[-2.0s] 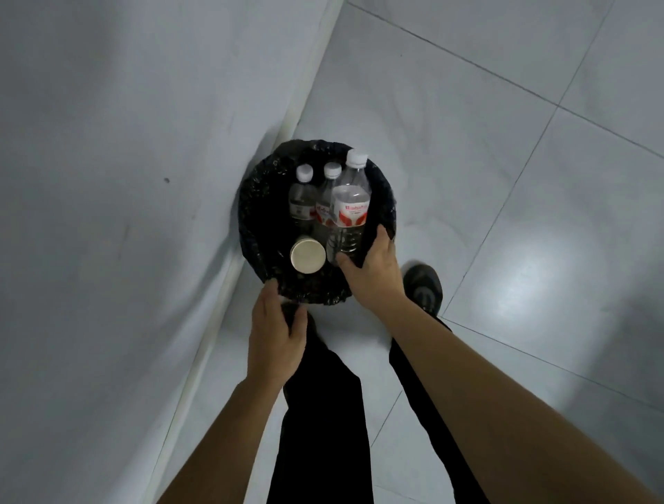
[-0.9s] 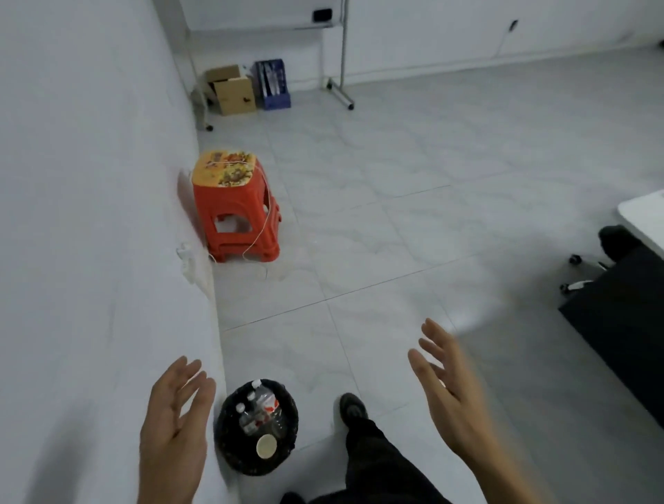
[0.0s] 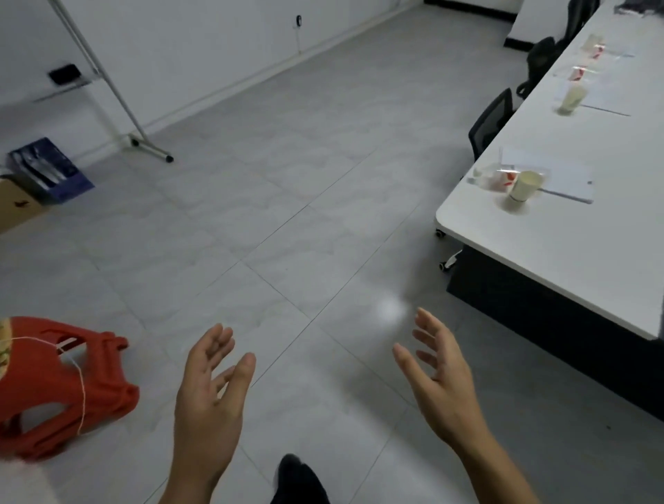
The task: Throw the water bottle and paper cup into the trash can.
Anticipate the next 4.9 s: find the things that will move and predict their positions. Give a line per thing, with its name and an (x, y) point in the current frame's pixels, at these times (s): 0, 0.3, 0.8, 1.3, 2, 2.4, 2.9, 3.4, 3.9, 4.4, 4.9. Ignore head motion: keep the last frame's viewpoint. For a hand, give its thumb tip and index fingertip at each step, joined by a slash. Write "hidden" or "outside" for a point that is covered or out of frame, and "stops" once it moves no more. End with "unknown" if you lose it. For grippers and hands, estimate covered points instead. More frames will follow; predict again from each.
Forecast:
clear water bottle with red label: (502, 180) (502, 180) (502, 180) (502, 180) (502, 180) (507, 178) (526, 170) (585, 67) (559, 110) (439, 195) (330, 444)
white paper cup: (525, 186) (525, 186) (525, 186) (525, 186) (525, 186) (520, 190) (513, 188) (562, 130) (440, 140) (269, 200) (131, 401)
left hand: (248, 358)/(225, 325) (267, 219)/(258, 199) (347, 128)/(349, 110) (429, 65)/(433, 54) (529, 134)/(546, 133) (507, 152)/(532, 156) (519, 156)/(546, 154) (583, 53)/(603, 50) (556, 89)/(582, 102) (427, 182)/(443, 198) (318, 429)/(335, 484)
right hand: (397, 349)/(417, 309) (366, 237)/(389, 211) (423, 165)/(443, 156) (492, 99)/(510, 95) (526, 161)/(556, 172) (514, 178)/(535, 192) (509, 174)/(528, 191) (553, 118)/(576, 128) (449, 134)/(438, 134) (292, 194)/(254, 197) (174, 383)/(100, 413)

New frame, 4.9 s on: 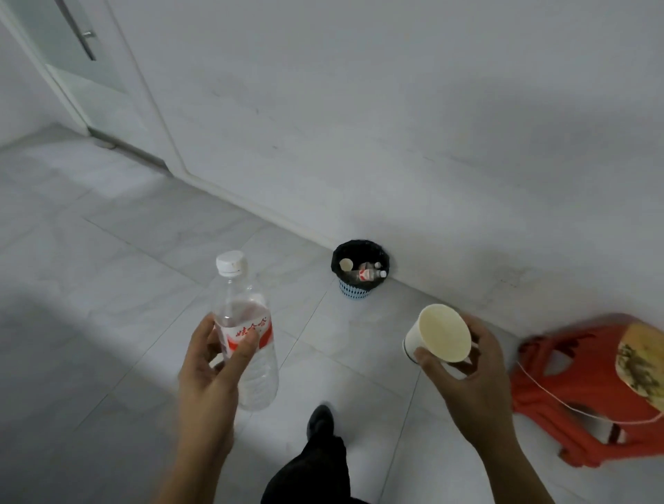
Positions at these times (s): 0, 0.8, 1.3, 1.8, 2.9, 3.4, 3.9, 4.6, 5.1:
clear water bottle with red label: (246, 333) (357, 134) (357, 205) (372, 248) (367, 250) (367, 250) hidden hidden hidden
white paper cup: (439, 335) (432, 173) (390, 231) (384, 251) (346, 264) (346, 264) (346, 264) hidden hidden
left hand: (257, 339)/(240, 308) (361, 143)/(344, 140) (361, 214)/(350, 211) (366, 259)/(360, 246) (326, 235)/(321, 233) (277, 129)/(267, 119) (279, 231)/(252, 229) outside unknown
right hand: (413, 358)/(454, 319) (419, 180)/(441, 165) (383, 230)/(397, 230) (377, 250)/(391, 249) (360, 235)/(367, 232) (371, 117)/(370, 114) (333, 152)/(318, 145) outside unknown

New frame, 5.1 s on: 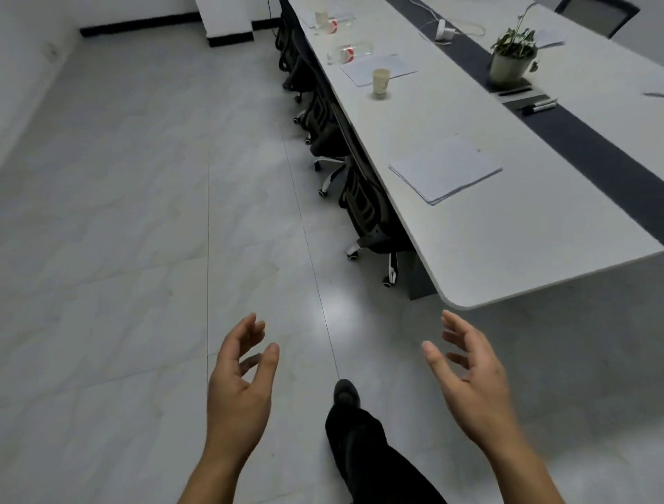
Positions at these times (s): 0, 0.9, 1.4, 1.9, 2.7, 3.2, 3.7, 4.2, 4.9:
clear water bottle with red label: (351, 53) (351, 53) (351, 53) (351, 53) (352, 50) outside (336, 2) (287, 30) (327, 116)
white paper cup: (381, 82) (381, 82) (381, 82) (381, 82) (381, 81) (376, 28) (317, 33) (217, 66) (223, 182)
left hand: (271, 346)/(257, 316) (180, 68)/(175, 55) (240, 14)/(238, 1) (302, 8)/(306, 1) (340, 49)/(341, 44) outside outside outside (318, 69)/(338, 68)
right hand: (427, 347)/(442, 312) (259, 67)/(272, 57) (295, 27)/(309, 22) (342, 24)/(357, 22) (373, 67)/(392, 71) (367, 11)/(387, 18) (312, 13)/(321, 17) (223, 41)/(207, 45) (227, 135)/(199, 160)

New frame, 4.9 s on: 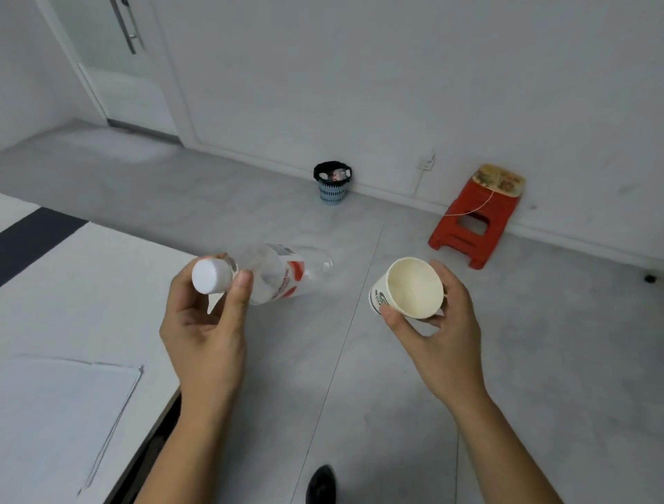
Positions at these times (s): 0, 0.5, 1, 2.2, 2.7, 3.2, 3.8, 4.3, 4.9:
clear water bottle with red label: (270, 273) (371, 118) (343, 62) (326, 69) hidden hidden (334, 158) (333, 128) hidden
white paper cup: (408, 290) (441, 150) (390, 88) (346, 102) (333, 143) (323, 177) stops
left hand: (245, 276)/(226, 262) (362, 112)/(354, 104) (333, 64)/(329, 56) (318, 78)/(314, 78) unknown
right hand: (388, 315)/(429, 264) (430, 146)/(455, 132) (383, 85)/(396, 71) (341, 97)/(348, 94) unknown

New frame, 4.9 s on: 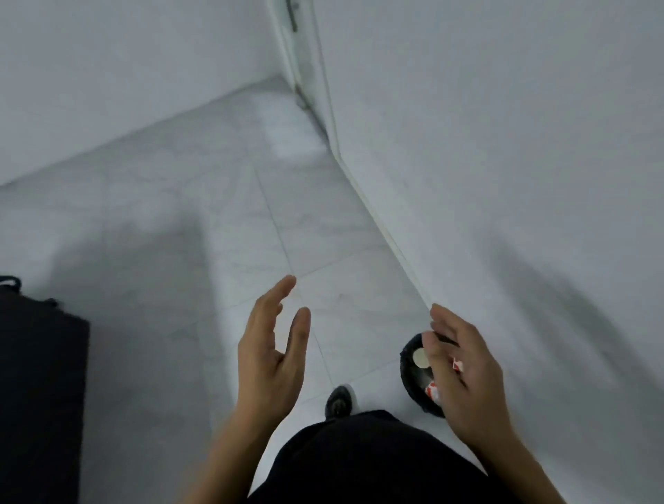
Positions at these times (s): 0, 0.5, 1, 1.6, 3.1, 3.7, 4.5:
left hand: (299, 308)/(291, 276) outside unknown
right hand: (430, 338)/(431, 309) outside outside unknown

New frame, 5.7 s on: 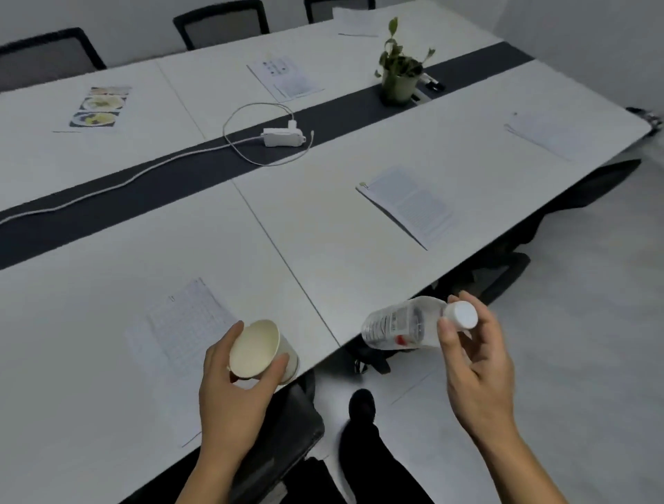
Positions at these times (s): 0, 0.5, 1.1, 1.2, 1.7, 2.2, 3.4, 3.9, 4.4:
clear water bottle with red label: (413, 323) outside outside outside outside outside outside outside outside
white paper cup: (262, 352) (569, 333) outside outside outside outside outside outside (659, 84)
left hand: (283, 360)/(244, 322) (604, 366)/(584, 300) outside outside outside outside outside outside outside/(658, 77)
right hand: (444, 325)/(455, 296) outside outside outside outside outside outside outside outside

